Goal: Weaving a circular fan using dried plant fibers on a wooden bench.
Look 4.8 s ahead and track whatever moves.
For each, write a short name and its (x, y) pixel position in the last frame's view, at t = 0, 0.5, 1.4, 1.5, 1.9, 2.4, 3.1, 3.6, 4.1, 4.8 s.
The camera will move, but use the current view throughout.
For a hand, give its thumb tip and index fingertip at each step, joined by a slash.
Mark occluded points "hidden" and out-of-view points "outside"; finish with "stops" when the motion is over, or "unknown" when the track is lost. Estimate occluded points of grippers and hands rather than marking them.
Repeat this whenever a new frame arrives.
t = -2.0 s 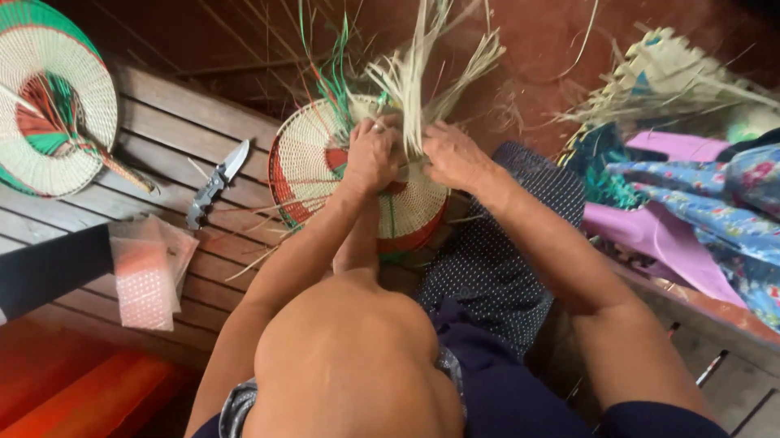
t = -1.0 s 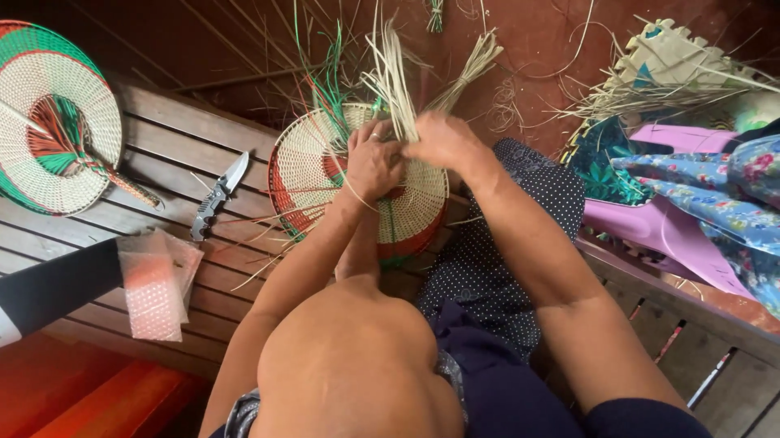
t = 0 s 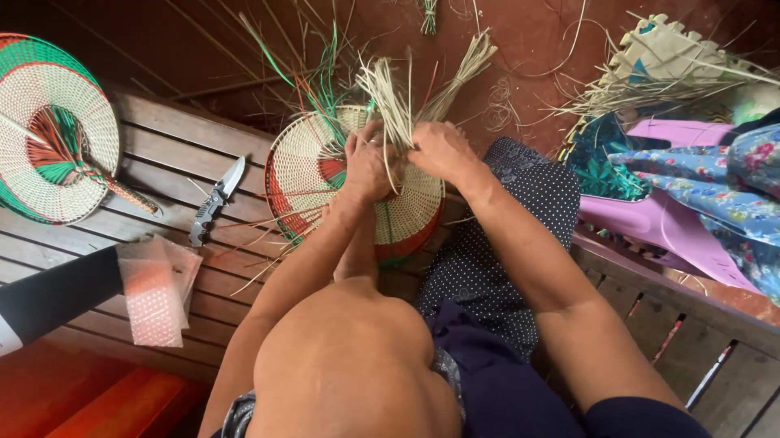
right hand: (405, 162)/(421, 162) (398, 146)/(414, 141) (407, 145)/(417, 144) (411, 149)/(421, 147) (421, 156)/(429, 152) (420, 163)/(425, 163) (424, 155)/(431, 154) (420, 149)/(433, 150) (421, 150)/(430, 154) (421, 168)/(426, 163)

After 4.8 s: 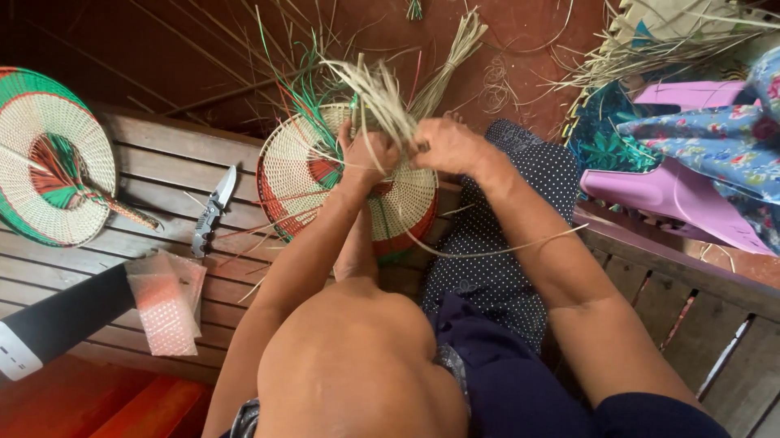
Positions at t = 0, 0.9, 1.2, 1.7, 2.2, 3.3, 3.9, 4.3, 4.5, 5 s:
right hand: (410, 164)/(415, 159) (407, 155)/(419, 149) (411, 144)/(417, 142) (412, 153)/(412, 153) (411, 143)/(414, 142) (413, 146)/(411, 145) (419, 139)/(417, 138) (418, 136)/(417, 130) (413, 140)/(410, 136) (411, 142)/(409, 142)

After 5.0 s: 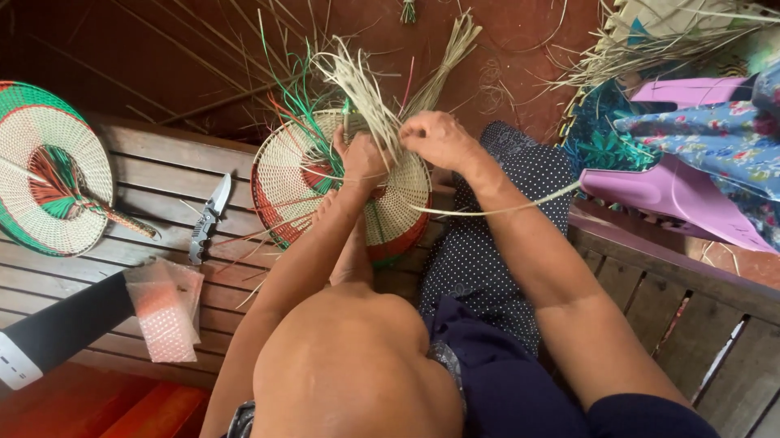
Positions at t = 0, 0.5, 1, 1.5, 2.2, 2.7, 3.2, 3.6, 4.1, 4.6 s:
bunch of pale fiber strands: (368, 102) (371, 107) (366, 106) (370, 107) (359, 106) (327, 80) (329, 62) (364, 107) stops
left hand: (399, 142)/(384, 155) (397, 148)/(386, 154) (397, 142)/(384, 156) (395, 148)/(381, 157) (393, 148)/(386, 147) (338, 87)/(331, 95) (299, 37)/(287, 43) (374, 136)/(359, 112) (437, 223)/(439, 190) (435, 223)/(438, 189)
right hand: (403, 145)/(402, 146) (392, 132)/(388, 132) (409, 148)/(396, 141) (404, 143)/(403, 141) (362, 169)/(370, 168) (362, 224)/(365, 202) (467, 134)/(476, 107) (426, 165)/(408, 144) outside/(454, 12) (402, 134)/(404, 123)

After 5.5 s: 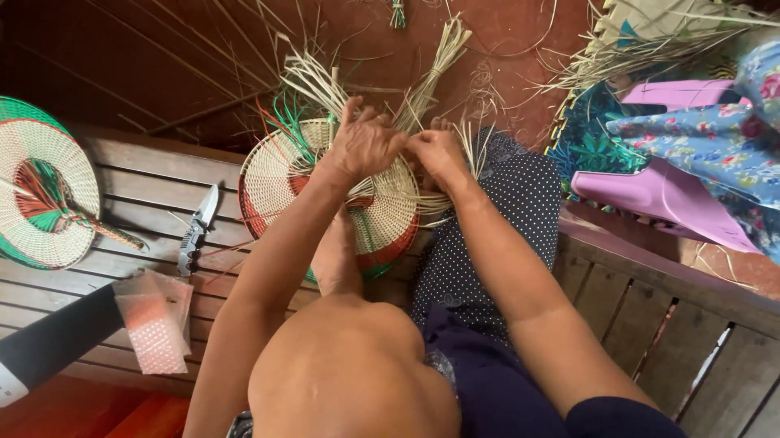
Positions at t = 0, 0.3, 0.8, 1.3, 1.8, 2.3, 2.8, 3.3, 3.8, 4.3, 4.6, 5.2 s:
bunch of pale fiber strands: (335, 103) (331, 97) (330, 112) (336, 106) (327, 97) (334, 109) (329, 99) (324, 107) (329, 99) (319, 105) (323, 106) (325, 92)
left hand: (405, 140)/(388, 148) (402, 131)/(383, 142) (400, 150)/(392, 151) (420, 117)/(423, 125) (398, 126)/(381, 132) (434, 133)/(447, 131) (406, 131)/(386, 145) (407, 143)/(394, 147) (410, 133)/(390, 149) (396, 141)/(383, 146) (427, 127)/(444, 115) (398, 127)/(382, 133)
right hand: (405, 151)/(400, 148) (404, 153)/(398, 150) (405, 155)/(401, 155) (398, 138)/(403, 138) (399, 150)/(399, 140) (401, 164)/(401, 159) (396, 155)/(394, 150) (395, 159)/(393, 147) (403, 135)/(401, 149) (399, 147)/(396, 140) stops

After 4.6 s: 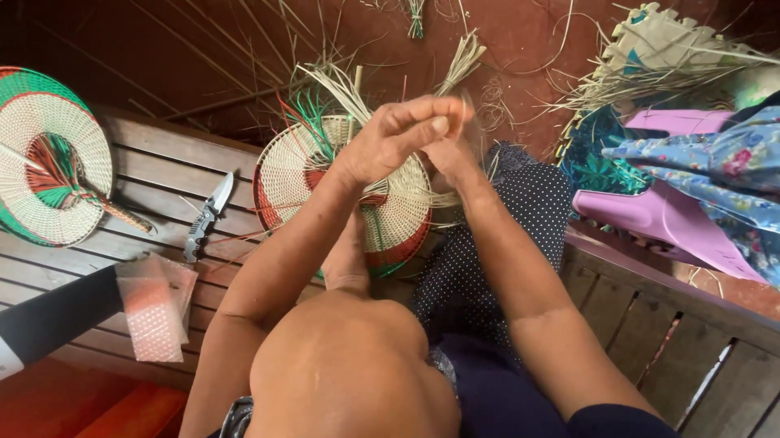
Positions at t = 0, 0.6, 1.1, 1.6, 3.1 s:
bunch of pale fiber strands: (350, 102) (344, 93) (338, 106) (366, 123) (366, 123)
left hand: (449, 129)/(464, 120) (413, 132)/(395, 137) (403, 140)/(399, 142) (369, 154)/(358, 131) (375, 172)/(380, 168)
right hand: (411, 147)/(407, 144) (409, 149)/(405, 147) (413, 151)/(409, 146) (403, 163)/(404, 149) (408, 151)/(408, 144)

